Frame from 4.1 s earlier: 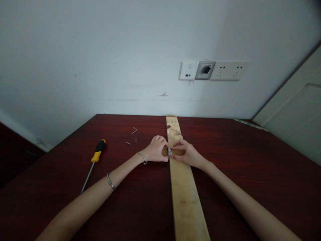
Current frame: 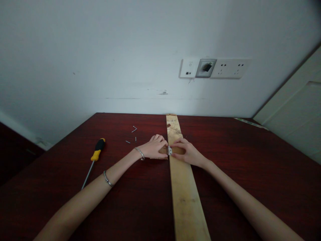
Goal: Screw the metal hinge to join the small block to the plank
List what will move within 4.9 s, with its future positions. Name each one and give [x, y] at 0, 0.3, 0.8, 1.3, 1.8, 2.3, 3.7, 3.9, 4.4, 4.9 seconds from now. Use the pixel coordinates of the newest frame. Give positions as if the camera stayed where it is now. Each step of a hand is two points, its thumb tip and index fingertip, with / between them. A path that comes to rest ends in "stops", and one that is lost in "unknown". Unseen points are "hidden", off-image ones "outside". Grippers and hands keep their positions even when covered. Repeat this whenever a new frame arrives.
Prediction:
silver screw: [128, 142] [128, 142] [128, 142] [128, 142] [128, 142] [128, 142] [128, 143] [128, 143] [145, 130] [164, 134]
left hand: [168, 158]/[167, 148] [168, 158]/[168, 147] [168, 158]/[168, 147] [163, 148]/[164, 140] [145, 123]/[145, 120] [133, 114]/[133, 113] [126, 144]/[127, 145] [125, 144]/[127, 145] [144, 132]/[143, 132] [165, 135]/[163, 134]
right hand: [173, 155]/[169, 147] [173, 155]/[170, 147] [173, 154]/[170, 147] [177, 145]/[172, 138] [193, 136]/[190, 131] [193, 137]/[189, 134] [191, 140]/[187, 137] [191, 140]/[187, 137] [190, 139]/[186, 137] [184, 136]/[181, 135]

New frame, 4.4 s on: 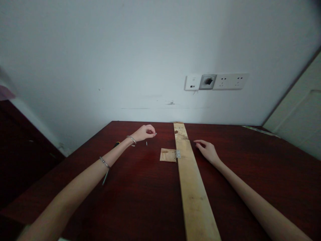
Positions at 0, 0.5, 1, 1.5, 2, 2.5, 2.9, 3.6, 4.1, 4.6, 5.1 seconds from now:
silver screw: [156, 134] [173, 137] [175, 137] [177, 137] [176, 138] [177, 139] [179, 144] [179, 149] stops
left hand: [155, 135]/[154, 136] [174, 137]/[172, 137] [176, 138]/[175, 138] [177, 139]/[176, 139] [177, 139]/[175, 139] [177, 140]/[175, 140] [172, 136]/[171, 137] [171, 136]/[170, 138] stops
right hand: [197, 144]/[194, 142] [191, 140]/[188, 139] [182, 136]/[179, 135] [178, 139]/[176, 138] [178, 137]/[176, 137] [179, 139]/[178, 140] [180, 144]/[180, 145] [179, 148]/[179, 148] [180, 149]/[179, 149] stops

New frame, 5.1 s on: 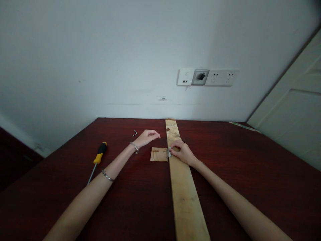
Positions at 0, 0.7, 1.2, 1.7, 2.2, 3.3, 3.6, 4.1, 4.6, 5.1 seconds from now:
silver screw: [135, 135] [135, 135] [135, 135] [135, 135] [135, 134] [156, 124] [165, 129] [170, 135] [169, 135] [172, 140]
left hand: [160, 135]/[160, 138] [153, 128]/[154, 131] [131, 130]/[132, 131] [133, 135]/[133, 135] [133, 136]/[133, 136] [155, 127]/[155, 127] [166, 132]/[165, 132] [171, 137]/[169, 138] [171, 138]/[170, 139] [167, 133]/[167, 133]
right hand: [171, 150]/[170, 151] [172, 148]/[171, 145] [172, 146]/[170, 147] [172, 147]/[171, 149] [172, 147]/[171, 149] [173, 136]/[172, 136] [174, 133]/[172, 133] [172, 135]/[171, 135] [171, 137]/[171, 137] [173, 139]/[172, 139]

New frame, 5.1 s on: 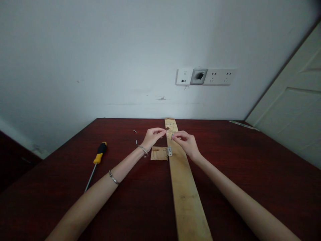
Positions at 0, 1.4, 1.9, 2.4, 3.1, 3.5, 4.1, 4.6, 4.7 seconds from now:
silver screw: [172, 138] [170, 153] stops
left hand: [167, 132]/[167, 132] [160, 129]/[161, 130] [160, 130]/[161, 130] [160, 130]/[161, 130] [139, 115]/[140, 115] [136, 129]/[137, 129] [135, 143]/[136, 143] stops
right hand: [173, 137]/[172, 138] [171, 153]/[170, 154] [171, 154]/[170, 155] [172, 154]/[170, 155] [172, 154]/[171, 151] [173, 151]/[172, 151] stops

